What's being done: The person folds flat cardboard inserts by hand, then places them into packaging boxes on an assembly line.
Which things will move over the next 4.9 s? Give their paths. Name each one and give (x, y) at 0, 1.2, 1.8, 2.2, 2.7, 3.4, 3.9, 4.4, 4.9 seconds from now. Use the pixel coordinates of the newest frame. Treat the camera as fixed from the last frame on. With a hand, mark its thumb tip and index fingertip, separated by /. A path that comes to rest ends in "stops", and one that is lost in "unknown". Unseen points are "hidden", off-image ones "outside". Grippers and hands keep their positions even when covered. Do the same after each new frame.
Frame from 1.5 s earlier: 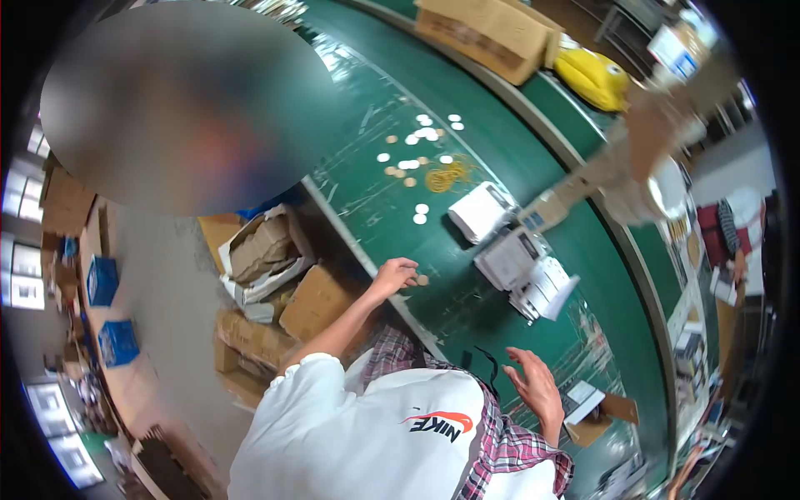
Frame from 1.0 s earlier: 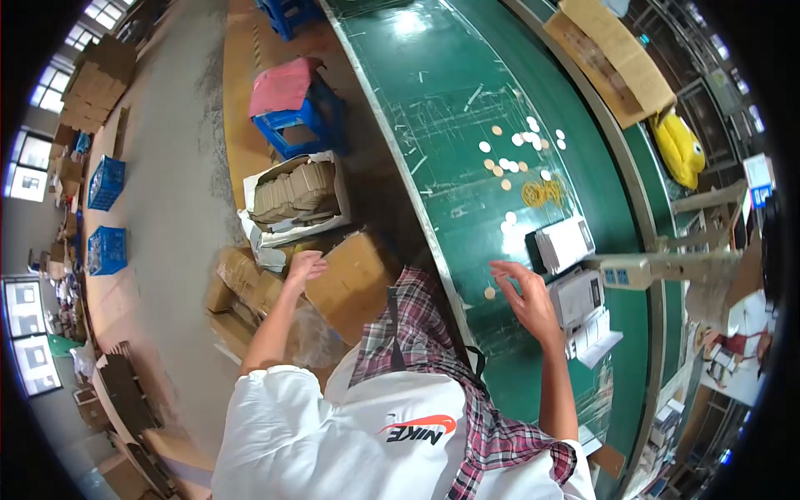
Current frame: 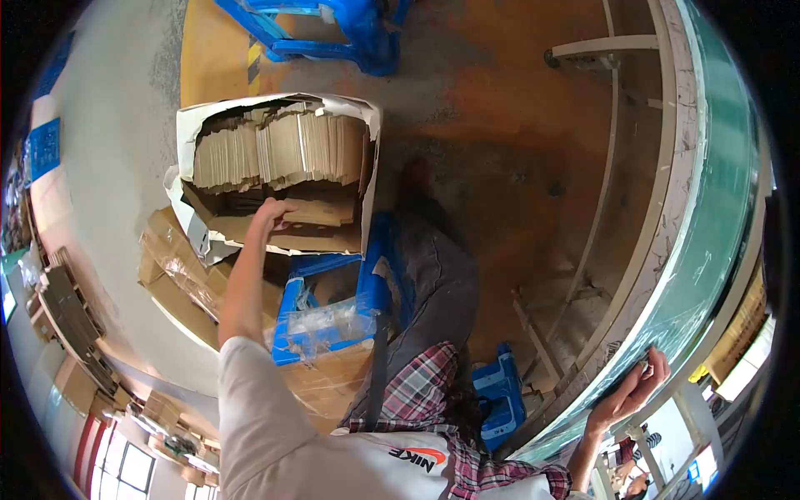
stack of four-hole cardboard inserts: (315, 212) outside (478, 481) (483, 482) (485, 488) (491, 491) stops
left hand: (295, 208)/(290, 214) outside (496, 488)/(504, 481) (499, 489)/(508, 487) (503, 493)/(508, 490) (499, 497)/(498, 489) (501, 491)/(500, 485) (501, 491)/(499, 485) (499, 497)/(500, 490)
right hand: (641, 369)/(652, 350) outside (497, 490)/(499, 483) (481, 494)/(483, 489) (480, 494)/(485, 494) outside/(496, 498) outside (487, 496)/(496, 496) (486, 495)/(494, 489)

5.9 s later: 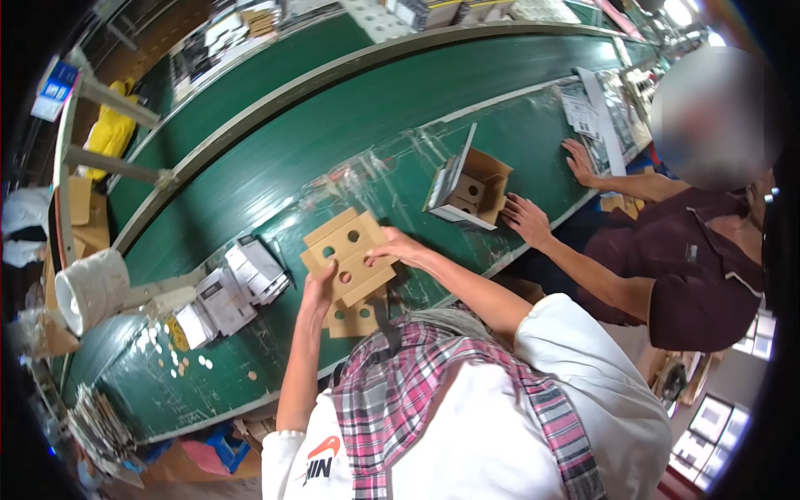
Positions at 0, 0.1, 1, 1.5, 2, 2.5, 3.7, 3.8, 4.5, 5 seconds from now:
stack of four-hole cardboard inserts: (349, 256) (353, 261) (357, 270) (353, 265) (352, 262) (356, 241) (338, 252) stops
left hand: (330, 262)/(334, 256) (325, 263)/(331, 258) (336, 266)/(339, 262) (331, 256)/(336, 251) (332, 260)/(336, 250) (341, 288)/(324, 253) (326, 265)/(322, 255) (325, 264)/(323, 254) (314, 286)/(301, 274) (336, 293)/(320, 272)
right hand: (368, 253)/(364, 239) (373, 256)/(365, 246) (375, 253)/(366, 249) (370, 241)/(367, 232) (380, 233)/(374, 229) (387, 226)/(377, 212) (416, 268)/(410, 264) (417, 270)/(411, 266) (500, 348)/(497, 344) (476, 362)/(473, 360)

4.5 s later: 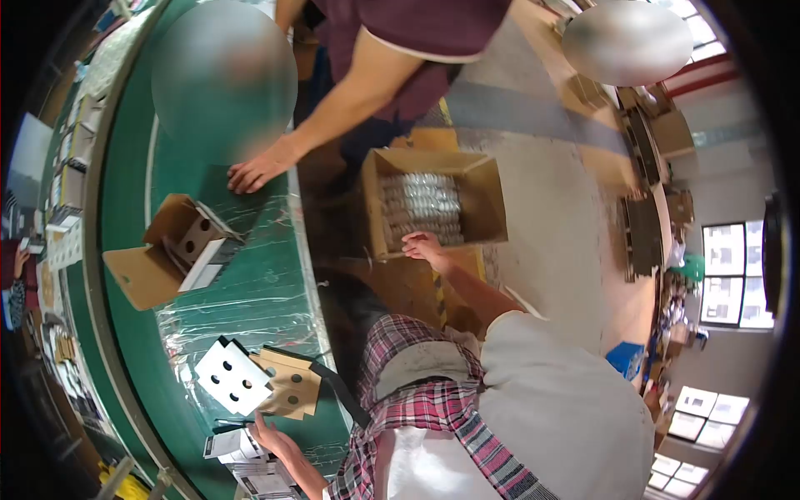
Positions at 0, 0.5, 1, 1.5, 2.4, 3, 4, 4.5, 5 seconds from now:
left hand: (254, 415)/(247, 415) (263, 402)/(242, 407) (272, 395)/(252, 399) (262, 415)/(245, 414) (233, 393)/(210, 398) (237, 388)/(209, 394) (254, 372)/(216, 377) (226, 356)/(196, 364) (168, 295)/(156, 304)
right hand: (407, 238)/(402, 239) (417, 264)/(414, 265) (391, 249)/(386, 253) (345, 299)/(343, 302) (293, 270)/(293, 272) (306, 283)/(304, 286) (308, 282)/(307, 285) (281, 260)/(278, 264) (269, 258)/(268, 261)

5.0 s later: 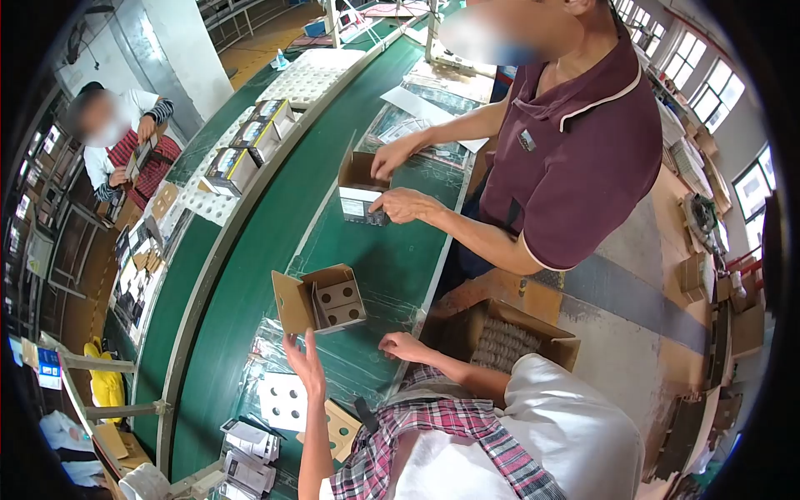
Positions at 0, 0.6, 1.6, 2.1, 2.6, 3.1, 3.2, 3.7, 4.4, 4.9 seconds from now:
stack of four-hole cardboard inserts: (285, 401) (285, 401) (291, 398) (297, 399) (292, 391) (296, 395) (299, 393) (305, 422) (269, 364) (276, 372)
open printed packaging box: (329, 300) (322, 321) stops
left hand: (309, 333)/(289, 328) (277, 329)/(277, 324) (272, 413)/(257, 408) (275, 414)/(256, 403) (276, 413)/(255, 409) (256, 409)/(281, 406) (257, 407)/(283, 405) (256, 414)/(277, 422) (310, 442)/(293, 447) (307, 443)/(304, 440)
right hand: (385, 347)/(382, 348) (385, 336)/(381, 338) (383, 363)/(381, 364) (360, 386)/(358, 385) (295, 367)/(302, 372) (278, 362)/(277, 371) (280, 363)/(279, 371) (273, 397)/(286, 403) (277, 345)/(276, 352) (283, 362)/(285, 367)

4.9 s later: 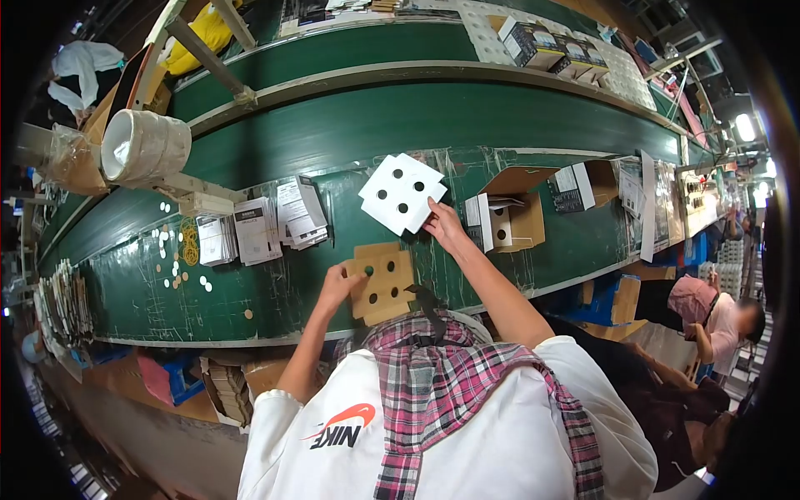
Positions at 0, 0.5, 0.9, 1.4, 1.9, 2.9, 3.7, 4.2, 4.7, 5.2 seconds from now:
stack of four-hole cardboard inserts: (401, 194) (385, 228) (398, 229) (399, 236) (427, 246) (394, 194) (369, 185) (386, 79) (425, 17) (400, 6)
left hand: (360, 273)/(355, 267) (390, 213)/(367, 191) (416, 235)/(407, 208) (368, 204)/(359, 202) (394, 199)/(394, 201) (353, 145)/(380, 155) (332, 165)/(340, 165) (282, 183)/(293, 182) (308, 202)/(315, 201) (331, 45)/(369, 58)
right hand: (432, 198)/(423, 201) (404, 230)/(405, 234) (434, 228)/(419, 232) (439, 239)/(428, 238) (482, 230)/(441, 228) (424, 182)/(400, 190) (414, 192)/(397, 185) (416, 96)/(411, 92) (436, 24)/(437, 24) (446, 26)/(428, 14)

